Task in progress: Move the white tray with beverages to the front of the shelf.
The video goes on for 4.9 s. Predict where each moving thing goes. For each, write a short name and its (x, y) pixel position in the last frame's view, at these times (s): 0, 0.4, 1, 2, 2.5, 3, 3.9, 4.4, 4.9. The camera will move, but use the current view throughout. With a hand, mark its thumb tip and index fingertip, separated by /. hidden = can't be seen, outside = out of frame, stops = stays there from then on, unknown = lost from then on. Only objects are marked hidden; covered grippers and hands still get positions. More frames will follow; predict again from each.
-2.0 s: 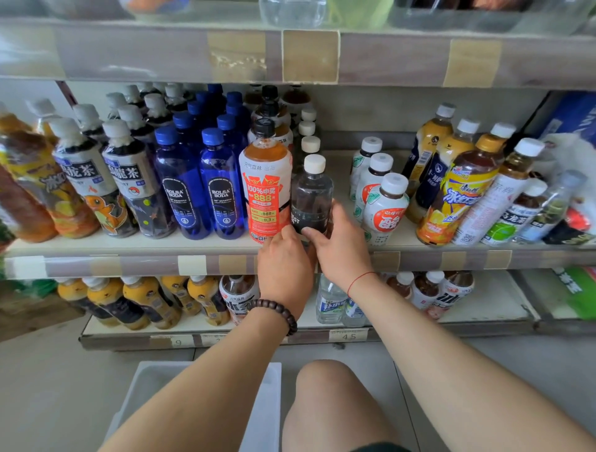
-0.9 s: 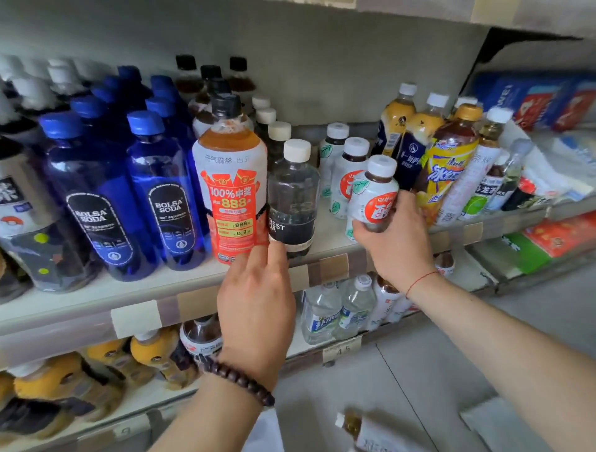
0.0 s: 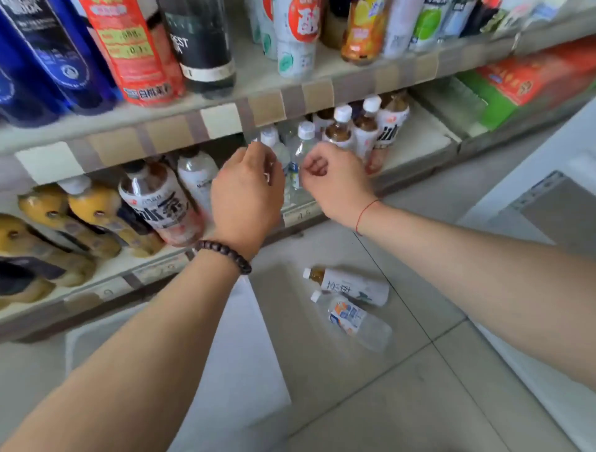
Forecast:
clear bottle with blue and orange label: (354, 321) (352, 322) (313, 289) (251, 206) (247, 192) (247, 186) (246, 179) (245, 186) (245, 186)
tea bottle with white leaf-print label: (349, 285) (349, 285) hidden hidden hidden hidden hidden (347, 287) (339, 277)
left hand: (271, 161)/(267, 166) (321, 322)/(319, 326) (325, 262)/(307, 270) (238, 161)/(228, 177) (244, 167)/(229, 165) (240, 149)/(223, 160) (250, 167)/(236, 172) (324, 278)/(325, 280) (310, 280)/(301, 282)
right hand: (304, 174)/(303, 173) (350, 329)/(368, 302) (315, 307)/(322, 292) (248, 250)/(270, 220) (246, 228)/(264, 206) (249, 233)/(261, 206) (249, 236)/(259, 200) (356, 307)/(347, 274) (345, 302)/(352, 276)

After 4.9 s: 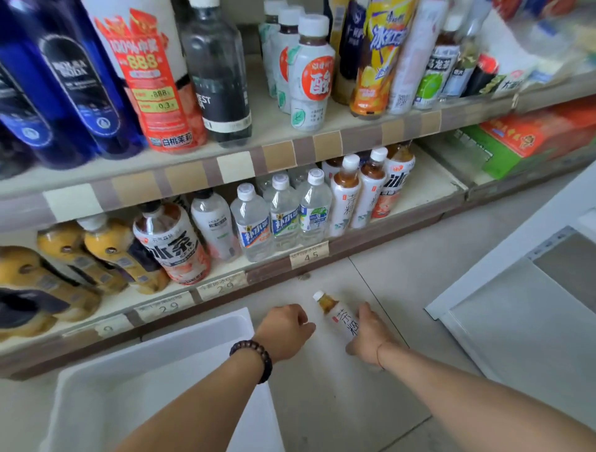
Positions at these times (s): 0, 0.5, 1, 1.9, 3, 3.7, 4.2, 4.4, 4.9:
tea bottle with white leaf-print label: (343, 320) (315, 238) (290, 245) (295, 232) (328, 58) (269, 16) (268, 48) stops
left hand: (313, 322)/(303, 323) (330, 245)/(303, 230) (298, 260)/(270, 250) (305, 295)/(288, 286) (271, 38)/(293, 34) (301, 14)/outside (285, 41)/outside (278, 42)/outside (274, 39)/outside
right hand: (349, 347)/(357, 318) (294, 274)/(310, 227) (271, 260)/(276, 236) (267, 201)/(301, 195) (302, 11)/(338, 4) (327, 25)/outside (301, 105)/(332, 56) (302, 106)/(328, 63) (302, 105)/(328, 57)

